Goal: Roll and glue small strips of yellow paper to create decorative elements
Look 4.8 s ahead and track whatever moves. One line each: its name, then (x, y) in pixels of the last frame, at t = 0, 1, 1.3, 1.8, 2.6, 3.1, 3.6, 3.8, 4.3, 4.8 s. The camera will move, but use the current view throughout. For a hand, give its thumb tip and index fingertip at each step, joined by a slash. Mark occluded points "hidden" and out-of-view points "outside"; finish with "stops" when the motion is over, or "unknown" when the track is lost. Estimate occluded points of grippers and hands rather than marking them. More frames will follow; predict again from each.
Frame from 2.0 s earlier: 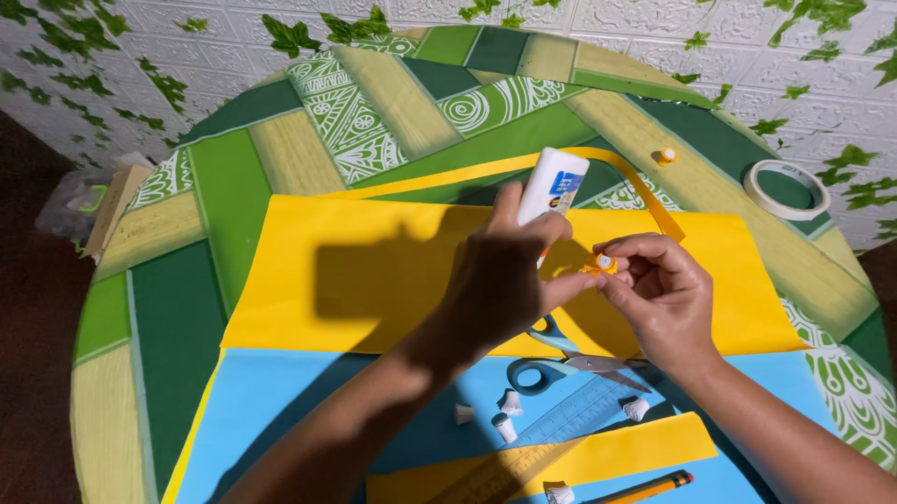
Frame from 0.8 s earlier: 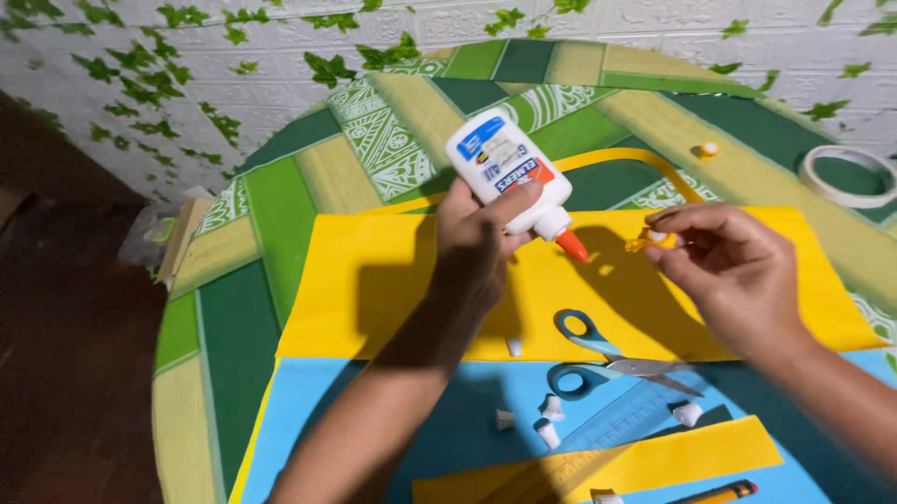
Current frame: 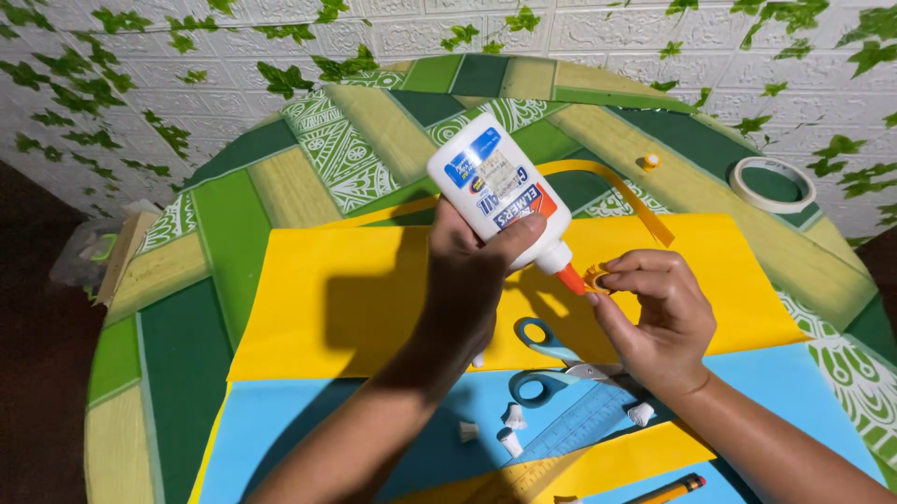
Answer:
white glue bottle with orange tip: (502, 196) (515, 193) (518, 192) (520, 192) (517, 191) (556, 173) (576, 150) (574, 152) (566, 155) (566, 155)
left hand: (540, 215)/(500, 196) (550, 230)/(506, 199) (555, 232)/(508, 196) (558, 235)/(510, 194) (556, 235)/(508, 198) (530, 169)/(567, 143) (589, 168)/(584, 158) (588, 169)/(584, 157) (586, 176)/(582, 161) (595, 178)/(591, 160)
right hand: (590, 290)/(611, 282) (594, 294)/(612, 285) (594, 296)/(611, 286) (596, 294)/(613, 285) (598, 290)/(618, 280) (584, 272)/(600, 258) (579, 277)/(595, 254) stops

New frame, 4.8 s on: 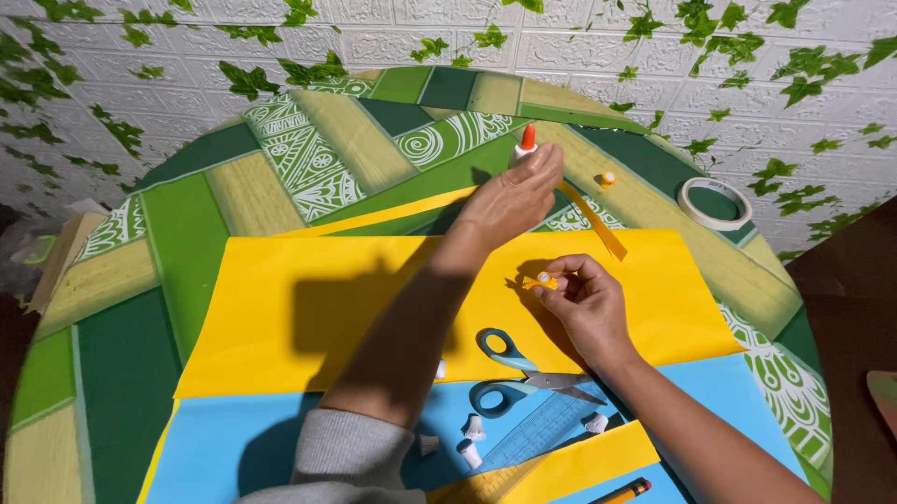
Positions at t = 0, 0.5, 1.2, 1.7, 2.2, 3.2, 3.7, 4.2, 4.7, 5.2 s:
rolled yellow and white paper flower: (544, 281) (546, 279) (536, 289) (534, 291) (531, 297) (529, 301) (531, 307) (531, 325) (537, 347) (526, 308)
left hand: (549, 193)/(546, 176) (507, 276)/(517, 238) (519, 306)/(514, 291) (513, 300)/(516, 297) (512, 300)/(514, 301) (517, 301)/(512, 306) (518, 305)/(512, 311) (521, 325)/(525, 308) (536, 354)/(550, 343) (519, 317)/(516, 309)
right hand: (530, 294)/(545, 269) (541, 291)/(553, 266) (535, 305)/(549, 268) (535, 304)/(549, 267) (542, 293)/(548, 264) (536, 303)/(544, 257) (536, 310)/(538, 258) (537, 336)/(539, 240) (545, 364)/(532, 243) (534, 327)/(534, 269)

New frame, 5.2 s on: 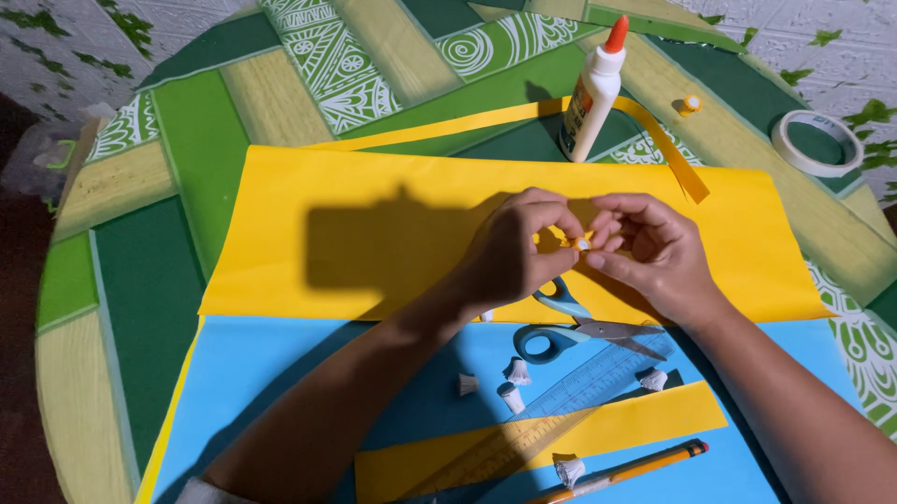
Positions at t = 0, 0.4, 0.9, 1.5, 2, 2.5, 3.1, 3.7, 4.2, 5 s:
rolled yellow and white paper flower: (583, 245) (578, 240) (578, 246) (577, 248) (577, 252) (576, 251) (584, 236) (580, 227) stops
left hand: (576, 254)/(573, 245) (578, 249)/(576, 237) (571, 237)/(573, 234) (568, 238)/(571, 237) (571, 244)/(573, 244) (573, 243)/(571, 245) (582, 242)/(582, 227) (576, 231)/(574, 218) (575, 231)/(575, 224) (573, 238)/(573, 226)
right hand: (588, 267)/(597, 201) (581, 254)/(584, 220) (582, 252)/(586, 221) (582, 255)/(584, 227) (581, 261)/(579, 235) (581, 255)/(576, 233) (591, 235)/(601, 226) (579, 245)/(584, 216) (586, 238)/(585, 218) (580, 244)/(597, 231)

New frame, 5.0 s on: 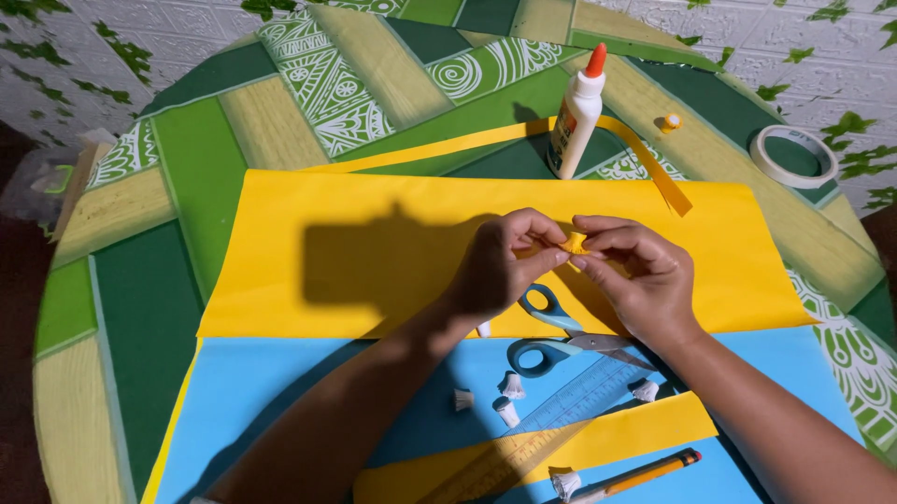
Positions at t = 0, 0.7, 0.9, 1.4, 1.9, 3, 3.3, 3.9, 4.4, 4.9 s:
right hand: (570, 259)/(586, 247) (571, 258)/(581, 241) (573, 254)/(580, 241) (571, 254)/(578, 237) (606, 229)/(619, 231) (572, 257)/(574, 218) (573, 254)/(574, 220) (577, 263)/(573, 222) (566, 272)/(574, 222) (566, 261)/(562, 228)

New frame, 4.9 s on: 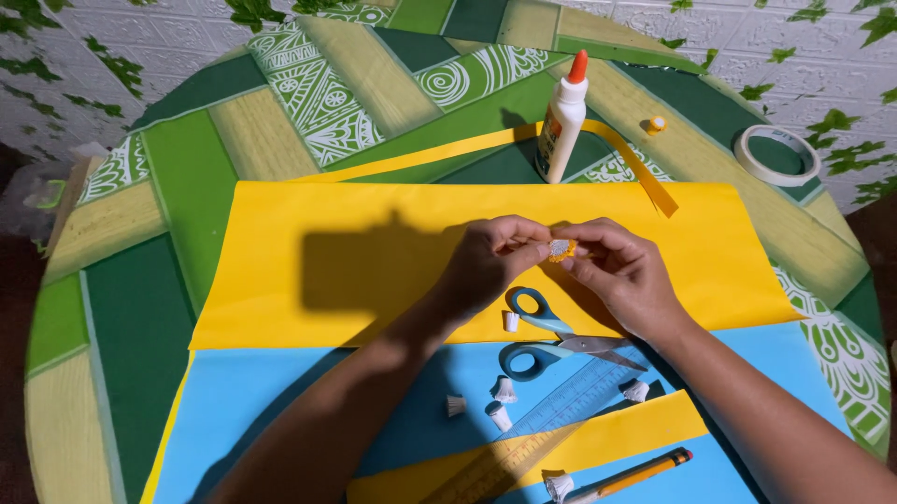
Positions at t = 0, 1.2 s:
rolled yellow and white paper flower: (561, 249) (667, 157)
left hand: (546, 248)/(550, 238) (549, 271)/(548, 256)
right hand: (554, 265)/(550, 232) (676, 171)/(684, 121)

